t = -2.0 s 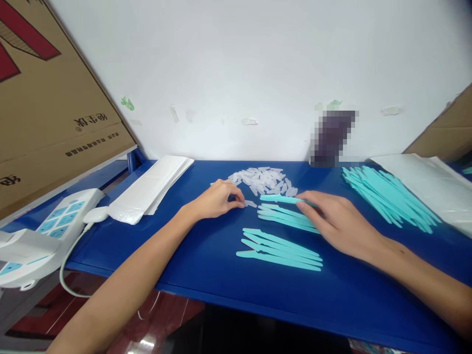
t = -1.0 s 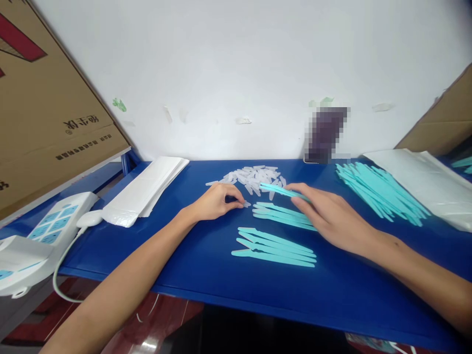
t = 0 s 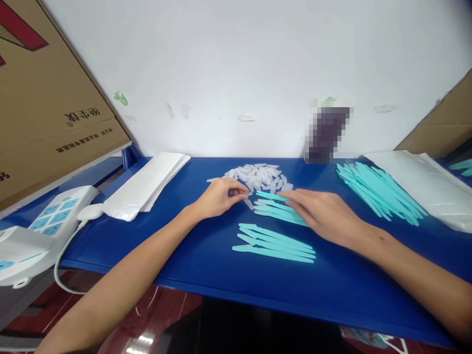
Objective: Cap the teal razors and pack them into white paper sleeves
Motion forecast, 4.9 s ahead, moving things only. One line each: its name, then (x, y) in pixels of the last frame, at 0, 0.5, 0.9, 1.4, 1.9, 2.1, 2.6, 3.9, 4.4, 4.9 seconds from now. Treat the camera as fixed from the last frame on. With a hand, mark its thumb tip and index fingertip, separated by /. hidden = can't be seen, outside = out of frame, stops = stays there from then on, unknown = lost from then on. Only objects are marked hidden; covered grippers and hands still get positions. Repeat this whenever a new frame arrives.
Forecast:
pair of teal razors: (280, 198) (284, 197) (283, 197) (288, 187) (291, 183) (284, 191) (288, 196) (288, 200) (289, 201) (282, 206)
translucent razor cap: (249, 204) (251, 204) (249, 204) (274, 198) (286, 204) (284, 215) (258, 197) (257, 198) (258, 198) (264, 202)
left hand: (249, 199)/(251, 195) (248, 203)/(251, 203) (247, 207)/(248, 206) (272, 200)/(263, 195) (282, 220)/(282, 215) (281, 225)/(288, 225) (255, 201)/(259, 198) (257, 202)/(255, 199) (258, 204)/(256, 200) (263, 211)/(265, 208)
right hand: (290, 203)/(277, 196) (292, 202)/(280, 194) (292, 202)/(280, 194) (282, 199)/(276, 198) (288, 194)/(288, 204) (283, 204)/(284, 214) (300, 200)/(286, 196) (293, 207)/(280, 190) (292, 208)/(279, 192) (292, 212)/(276, 204)

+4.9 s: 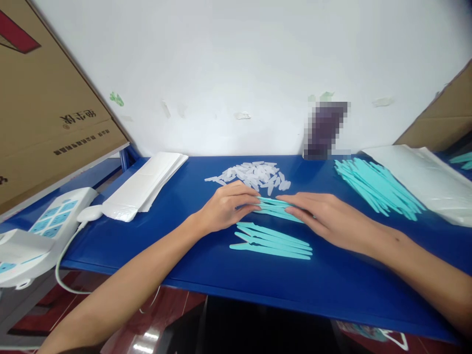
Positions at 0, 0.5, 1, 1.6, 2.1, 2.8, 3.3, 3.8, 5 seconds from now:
pair of teal razors: (273, 236) (273, 236) (273, 236) (273, 236) (274, 236) (286, 182) (292, 187) (298, 186) (286, 191)
translucent razor cap: hidden hidden hidden hidden (213, 182) (225, 184) (228, 186) (225, 193) (234, 195)
left hand: (260, 209)/(262, 206) (264, 209)/(265, 209) (227, 174)/(228, 176) (221, 178)/(220, 179) (216, 186)/(218, 177) (215, 190)/(224, 185) (223, 190)/(230, 185) (227, 196)/(233, 186) (234, 198)/(236, 198)
right hand: (289, 209)/(273, 202) (286, 212)/(275, 203) (283, 217)/(292, 222) (278, 237)/(280, 236) (290, 241)/(300, 247) (289, 194)/(287, 196) (294, 192)/(292, 201) (282, 205)/(290, 196) (290, 198)/(297, 212)

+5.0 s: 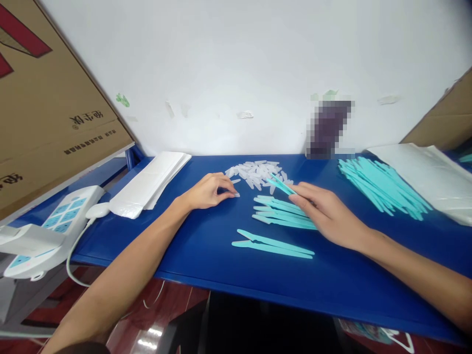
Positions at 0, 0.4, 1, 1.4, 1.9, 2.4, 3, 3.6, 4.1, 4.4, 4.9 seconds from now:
pair of teal razors: (288, 190) (291, 189) (281, 195) (283, 193) (282, 196) (276, 200) (272, 202) hidden hidden hidden hidden
pair of teal razors: (274, 247) (274, 247) (274, 247) (274, 247) (274, 247) (274, 247) (274, 247) (274, 247) (276, 245) (283, 211) (286, 206)
translucent razor cap: (236, 194) (240, 186) (246, 181) (250, 187) (252, 188) (256, 195) (266, 200) hidden hidden hidden hidden
left hand: (236, 196)/(239, 197) (237, 192)/(244, 192) (247, 178)/(249, 173) (247, 188)/(256, 181) (251, 192)/(255, 189) (254, 198)/(258, 193) (266, 206)/(270, 201) (226, 173)/(220, 187) (233, 184)/(235, 184) (218, 170)/(220, 169) (211, 175)/(222, 171)
right hand: (292, 196)/(299, 210) (292, 194)/(280, 189) (288, 204)/(277, 198) (290, 202)/(283, 204) (290, 203)/(277, 191) (289, 206)/(277, 197) (286, 210)/(275, 201) (278, 234)/(273, 229) (279, 247)/(283, 251) (284, 218)/(284, 220) (290, 210)/(294, 214)

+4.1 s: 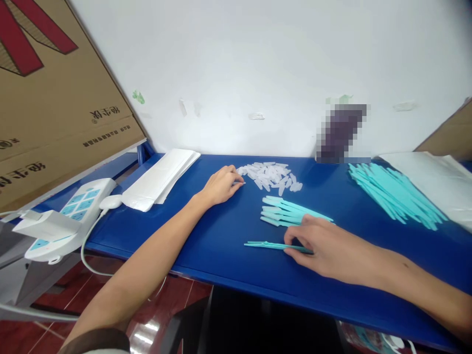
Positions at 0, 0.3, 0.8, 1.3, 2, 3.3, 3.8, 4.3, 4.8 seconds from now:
pair of teal razors: (284, 246) (294, 212) (297, 207) (298, 196) (304, 194) (303, 186) (296, 193) (297, 193) (297, 189)
translucent razor cap: hidden (229, 177) (225, 173) (232, 181) (245, 187) (252, 191) (250, 186) (245, 183) (244, 189)
left hand: (241, 183)/(243, 183) (227, 169)/(229, 168) (220, 173)/(231, 170) (230, 182)/(234, 182) (247, 189)/(248, 190) (251, 193)/(252, 189) (248, 190)/(248, 189) (245, 185)/(243, 186) (240, 183)/(244, 182)
right hand: (288, 248)/(291, 252) (294, 218)/(295, 220) (301, 212)/(305, 215) (303, 202)/(299, 203) (294, 209)/(295, 200) (304, 195)/(296, 193) (301, 199)/(306, 215) (301, 199)/(295, 205) (305, 195)/(293, 192)

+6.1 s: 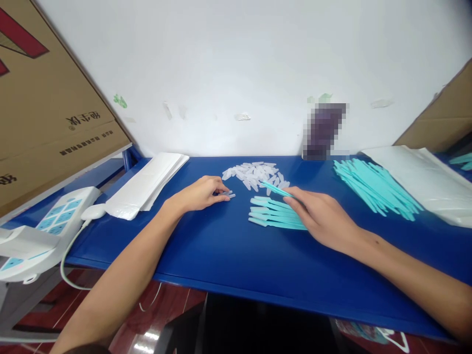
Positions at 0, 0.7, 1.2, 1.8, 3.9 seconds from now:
pair of teal razors: (281, 192) (275, 200) (273, 200) (274, 201) hidden
translucent razor cap: (231, 196) (245, 193) (251, 195) (259, 198) hidden
bunch of capped teal razors: (279, 213) (279, 213) (279, 213) (279, 213) (321, 184)
left hand: (230, 199)/(231, 194) (241, 197)/(246, 193) (247, 199)/(254, 193) (251, 203)/(261, 196) unknown
right hand: (286, 199)/(282, 203) (285, 205)/(276, 197) (286, 207)/(274, 196) (282, 209)/(277, 201) (284, 194)/(292, 202)

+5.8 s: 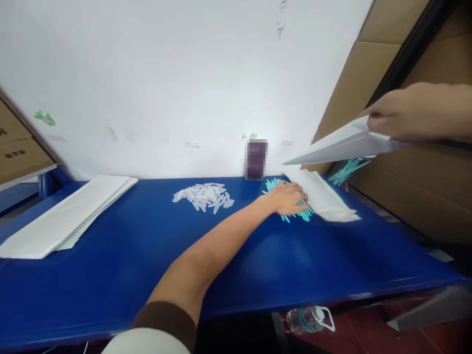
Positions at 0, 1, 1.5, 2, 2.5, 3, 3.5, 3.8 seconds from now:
white paper sleeve: (347, 145) (315, 194) (309, 194) (307, 193) (317, 193) (314, 196) stops
bunch of uncapped teal razors: hidden hidden hidden hidden hidden (271, 201) (267, 202) (263, 217)
left hand: (307, 207)/(304, 203) (294, 209)/(294, 203) (286, 210)/(293, 206) (275, 201)/(275, 207) (262, 215)/(258, 220) (213, 208)/(212, 215) (187, 199)/(192, 208) (189, 201)/(192, 211)
right hand: (356, 118)/(370, 126) (317, 199)/(315, 196) (315, 218)/(304, 197) (306, 213)/(296, 199) (320, 200)/(311, 198) (293, 189)/(297, 194) (259, 203)/(270, 205) (261, 220)/(271, 222)

